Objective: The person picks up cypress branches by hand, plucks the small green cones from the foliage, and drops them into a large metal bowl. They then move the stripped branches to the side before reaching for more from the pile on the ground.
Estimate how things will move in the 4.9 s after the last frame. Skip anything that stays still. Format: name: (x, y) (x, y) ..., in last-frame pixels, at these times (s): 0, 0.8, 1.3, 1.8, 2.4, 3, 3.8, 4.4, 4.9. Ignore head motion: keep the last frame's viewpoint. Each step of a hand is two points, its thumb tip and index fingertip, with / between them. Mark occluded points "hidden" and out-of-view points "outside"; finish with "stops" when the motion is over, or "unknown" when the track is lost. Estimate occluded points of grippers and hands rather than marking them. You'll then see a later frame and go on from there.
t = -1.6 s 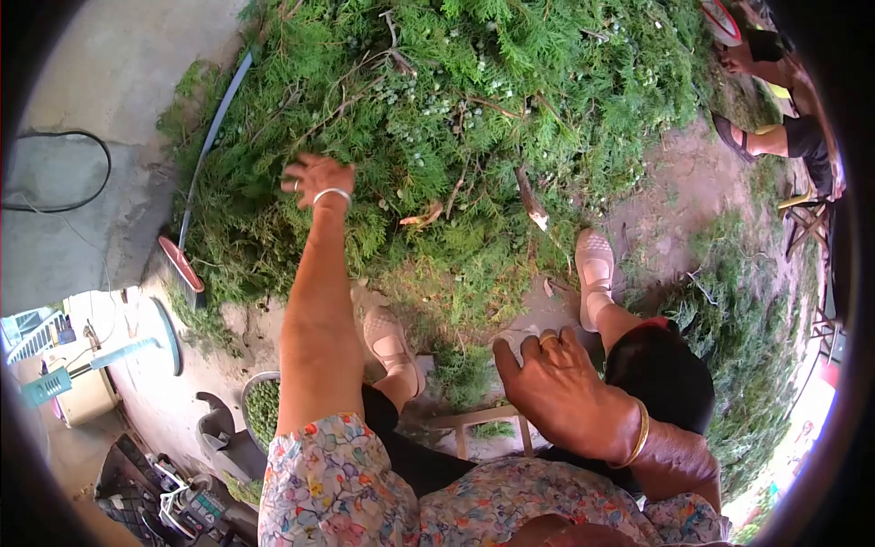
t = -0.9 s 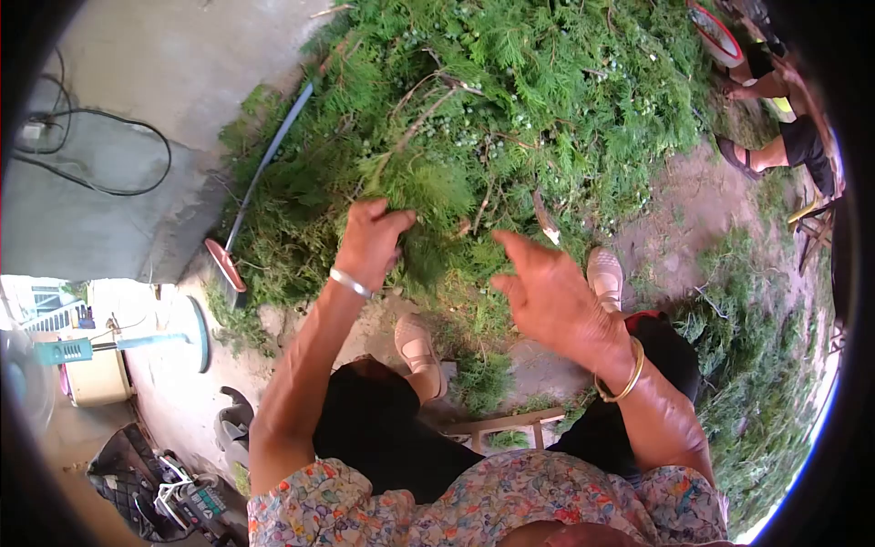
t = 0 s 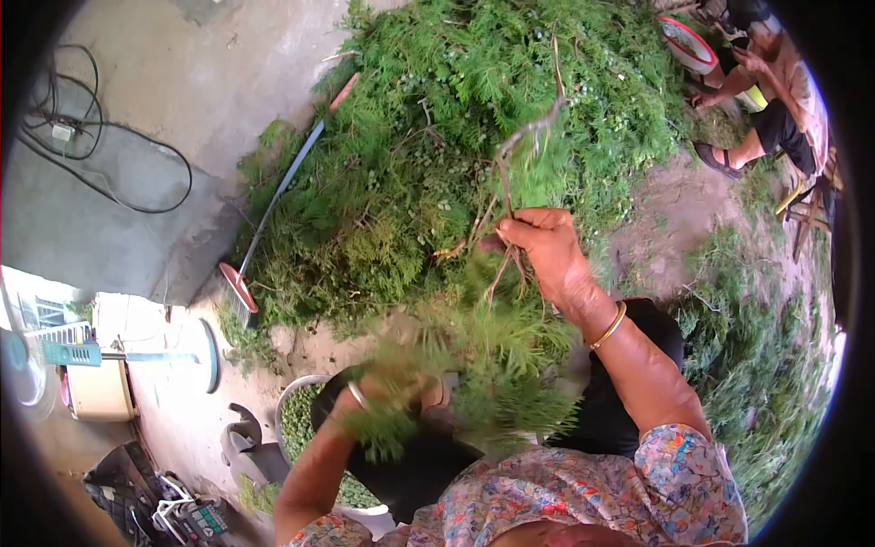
long forked cypress branch: (503, 280) (443, 198) (542, 202) (511, 225) (518, 220) (518, 215) (512, 207) (526, 190) (547, 188)
handful of small green cones: hidden hidden hidden hidden (355, 211) (382, 216) (421, 223) hidden hidden
left hand: (433, 379)/(439, 348) (462, 239)/(459, 226) (505, 280)/(501, 262) (439, 217)/(439, 215) (356, 213)/(354, 209) (466, 246)/(453, 234) (411, 218)/(426, 216) (411, 242)/(427, 261) (424, 240)/(429, 247)
right hand: (504, 224)/(502, 240) (487, 195)/(511, 181) (546, 154)/(536, 148) (490, 212)/(485, 206) (535, 179)/(524, 213) (468, 228)/(497, 208) (482, 206)/(484, 201) (594, 140)/(587, 140) (618, 141)/(610, 142)

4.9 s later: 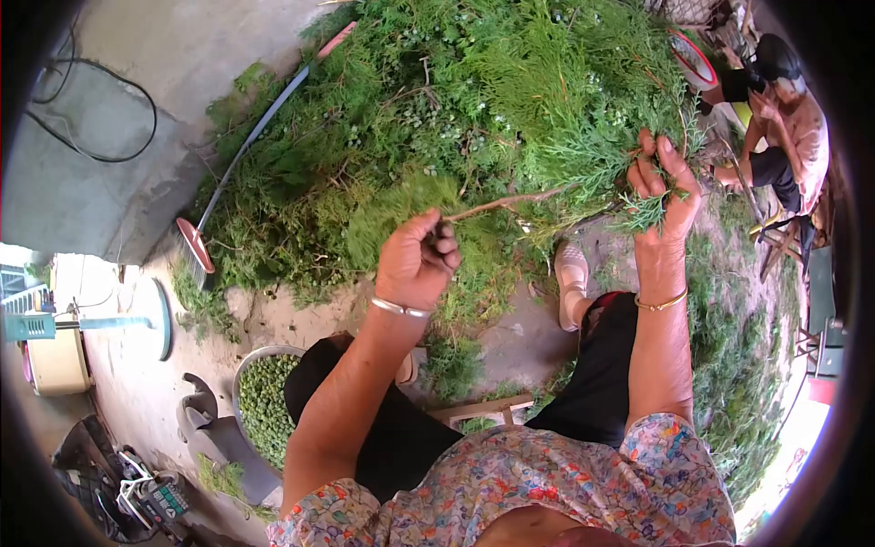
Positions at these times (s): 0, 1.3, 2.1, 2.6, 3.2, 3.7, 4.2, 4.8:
long forked cypress branch: (574, 171) (431, 189) (527, 169) (532, 170) (517, 180) (503, 195) (499, 194) (489, 194)
left hand: (430, 207)/(435, 216) (473, 216)/(467, 233) (487, 234)/(484, 229) (462, 217)/(464, 223) (469, 190)/(456, 191) (333, 164)/(345, 158) (445, 210)/(431, 193) (434, 199)/(424, 195)
right hand: (666, 142)/(656, 141) (466, 227)/(481, 176) (546, 159)/(555, 171) (546, 161)/(570, 202) (526, 180)/(531, 169) (545, 172)/(533, 176) (548, 157)/(527, 180) (517, 174)/(506, 175)

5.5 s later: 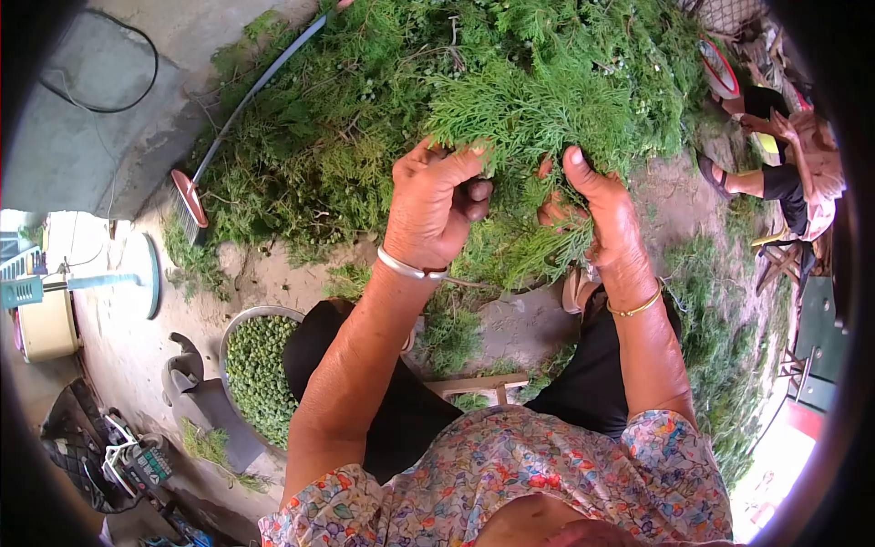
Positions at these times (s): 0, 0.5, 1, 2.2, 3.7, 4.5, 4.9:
long forked cypress branch: (536, 164) (531, 168) (546, 176) (530, 172) (500, 201) (515, 177) (531, 166)
handful of small green cones: hidden hidden (431, 168) hidden hidden (391, 160) (412, 163)
left hand: (479, 150)/(469, 142) (460, 145)/(452, 149) (413, 127)/(439, 154) (463, 186)/(466, 157) (468, 176)/(461, 166) (350, 116)/(390, 133) (368, 112)/(417, 136)
right hand: (572, 146)/(544, 152) (569, 140)/(553, 149) (606, 135)/(586, 155) (545, 163)/(544, 148) (525, 212)/(508, 181) (519, 194)/(538, 161) (581, 139)/(546, 137)

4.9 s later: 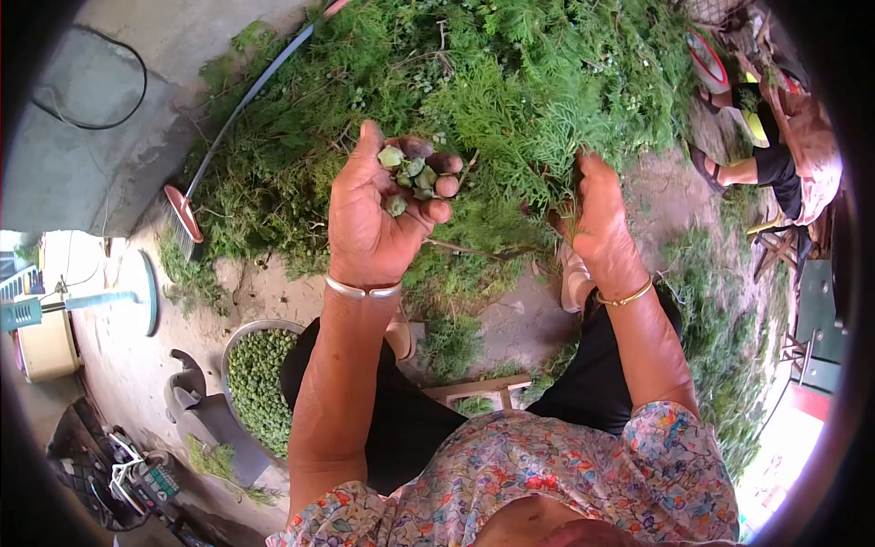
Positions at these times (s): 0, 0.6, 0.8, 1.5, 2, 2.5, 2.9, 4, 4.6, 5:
long forked cypress branch: (526, 171) (506, 191) (503, 192) (518, 187) (621, 196) (612, 262) (660, 332) (683, 415) (765, 337) (716, 383)
handful of small green cones: (409, 175) (402, 171) (439, 185) (407, 168) (207, 291) (244, 422) hidden hidden hidden hidden
left hand: (363, 125)/(413, 147) (388, 137)/(409, 138) (445, 158)/(445, 152) (404, 138)/(406, 146) (189, 275)/(201, 262) (230, 416)/(228, 408) (233, 430)/(226, 423) (719, 389)/(701, 395) (725, 394)/(715, 383) (719, 448)/(747, 426)
right hand: (575, 142)/(541, 141) (514, 195)/(528, 189) (512, 198)/(529, 191) (524, 208)/(538, 199) (678, 192)/(655, 182) (776, 227)/(766, 235) unknown

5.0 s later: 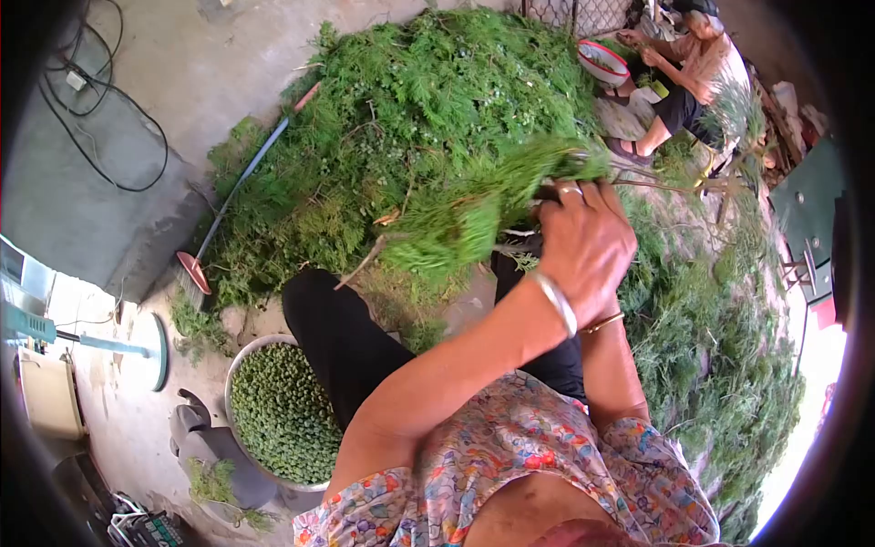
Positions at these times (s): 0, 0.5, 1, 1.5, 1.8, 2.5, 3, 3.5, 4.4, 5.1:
long forked cypress branch: (547, 185) (608, 252) (603, 266) (601, 275) (586, 254) (626, 252) (655, 299) (732, 313) hidden hidden
left hand: (599, 227)/(590, 183) (446, 260)/(425, 226) (461, 302)/(454, 273) (503, 281)/(502, 291) (510, 270)/(512, 281) (578, 328)/(575, 304) (549, 324)/(553, 296) (456, 275)/(457, 265) (363, 231)/(359, 237) (401, 292)/(397, 295)
right hand: (578, 222)/(563, 206) (661, 226)/(646, 206) (662, 241)/(645, 225) (660, 253)/(635, 243) (651, 304)/(627, 302) (626, 262)/(609, 256) (652, 291)/(645, 274) (729, 313)/(728, 308) (582, 210)/(540, 219) (564, 192)/(569, 201)

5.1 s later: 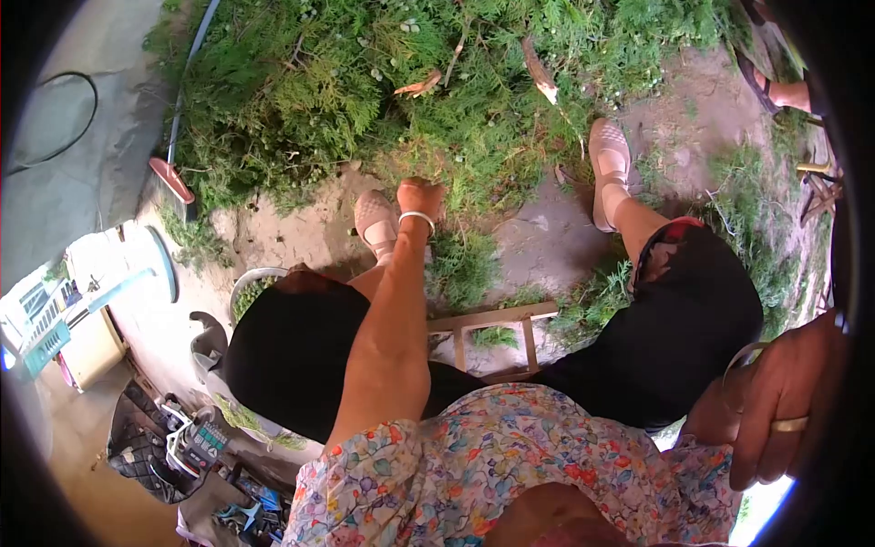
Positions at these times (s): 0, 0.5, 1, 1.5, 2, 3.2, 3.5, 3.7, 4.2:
small leafy cypress sprig: (458, 157) (477, 145) (483, 151) (521, 128) (552, 118) (539, 124) (518, 127) (521, 139) (509, 106)
few small green cones: hidden hidden hidden hidden hidden (361, 276) (364, 277) (372, 302) (365, 218)
left hand: (437, 191)/(431, 194) (471, 162)/(461, 151) (475, 179)/(473, 177) (457, 198)/(442, 176) (426, 183)/(418, 153) (326, 222)/(409, 211) (349, 219)/(385, 210) (401, 251)/(413, 230) (367, 147)/(377, 142)
right hand: (781, 386)/(767, 431) (782, 153)/(767, 160) (738, 128)/(711, 136) (641, 82)/(663, 106) (678, 35)/(640, 81) (621, 32)/(621, 51) (635, 36)/(635, 44) (596, 65)/(621, 66) (572, 97)/(623, 89)

